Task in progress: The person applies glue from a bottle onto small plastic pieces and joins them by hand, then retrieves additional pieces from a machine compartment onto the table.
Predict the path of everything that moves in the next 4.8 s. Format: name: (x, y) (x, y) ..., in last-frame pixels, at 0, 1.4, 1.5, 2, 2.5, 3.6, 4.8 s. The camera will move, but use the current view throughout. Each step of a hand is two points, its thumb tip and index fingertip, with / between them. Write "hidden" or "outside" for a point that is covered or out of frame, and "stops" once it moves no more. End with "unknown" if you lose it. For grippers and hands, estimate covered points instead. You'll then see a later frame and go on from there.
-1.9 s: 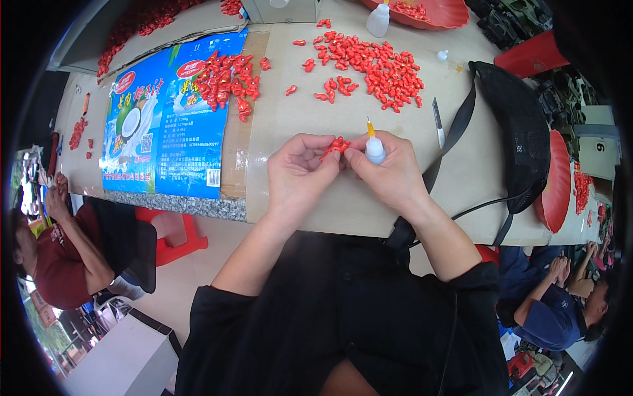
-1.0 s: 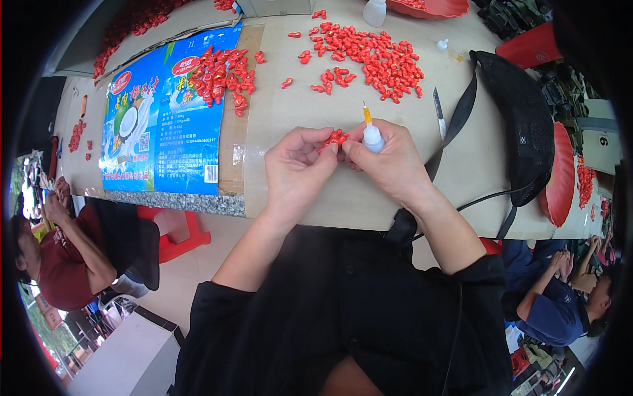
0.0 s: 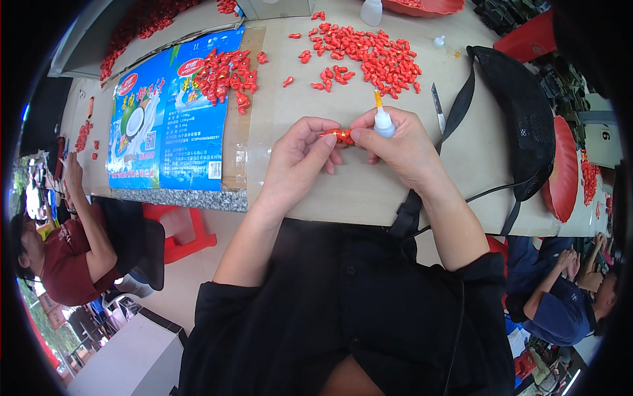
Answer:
right hand: (356, 134)/(355, 133) (351, 147)/(356, 146) (353, 146)/(357, 147) (352, 135)/(354, 137) (349, 137)/(352, 137) (354, 143)/(354, 139) (357, 136)/(353, 133)

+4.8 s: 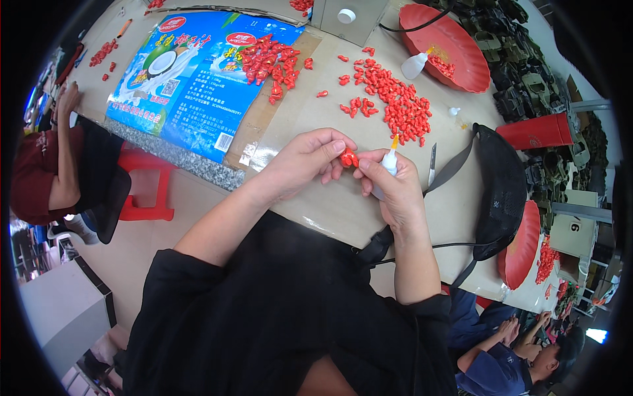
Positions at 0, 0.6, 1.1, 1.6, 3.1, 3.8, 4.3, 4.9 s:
white glue bottle with yellow nozzle: (388, 166) (383, 164) (382, 162) (381, 162) (377, 158) (376, 157) (378, 155) (385, 161)
left hand: (343, 144)/(355, 152) (348, 157)/(359, 153) (351, 163)/(359, 156) (350, 164)/(357, 158) (345, 166)/(352, 158) (346, 165)/(353, 157) (347, 162)/(355, 156) (347, 153)/(351, 145)

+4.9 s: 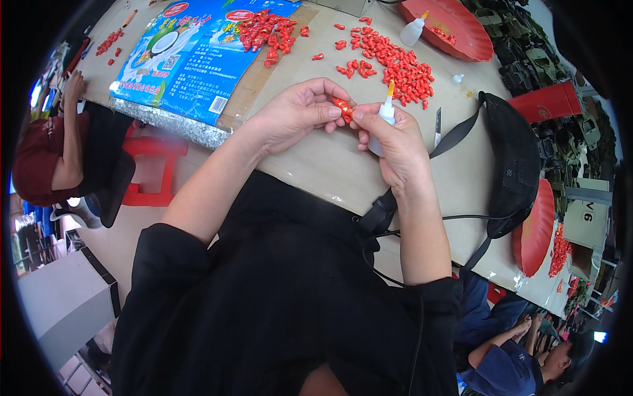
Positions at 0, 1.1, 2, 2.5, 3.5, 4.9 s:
white glue bottle with yellow nozzle: (385, 118) (387, 117) (397, 115) (434, 118) (414, 105) (417, 100)
left hand: (344, 110)/(349, 104) (344, 106)/(353, 105) (343, 98)/(352, 89) (453, 42)/(456, 41) (276, 70)/(279, 53) (342, 57)/(344, 52)
right hand: (360, 114)/(360, 113) (366, 108)/(362, 112) (368, 111)/(374, 109) (421, 113)/(432, 102) (424, 99)/(417, 85) (429, 101)/(420, 92)

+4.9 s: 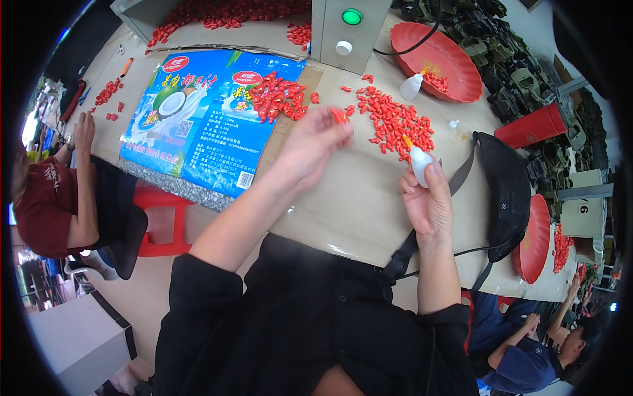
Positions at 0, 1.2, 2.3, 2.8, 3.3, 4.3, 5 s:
red plastic piece with gold markings: (339, 116) (378, 76) (349, 148) (358, 156) (353, 157) (357, 163) (354, 169)
left hand: (353, 126)/(352, 118) (386, 81)/(377, 75) (346, 151)/(349, 139) (353, 164)/(360, 149) (358, 167)/(359, 153) (353, 171)/(359, 156) (347, 174)/(356, 161)

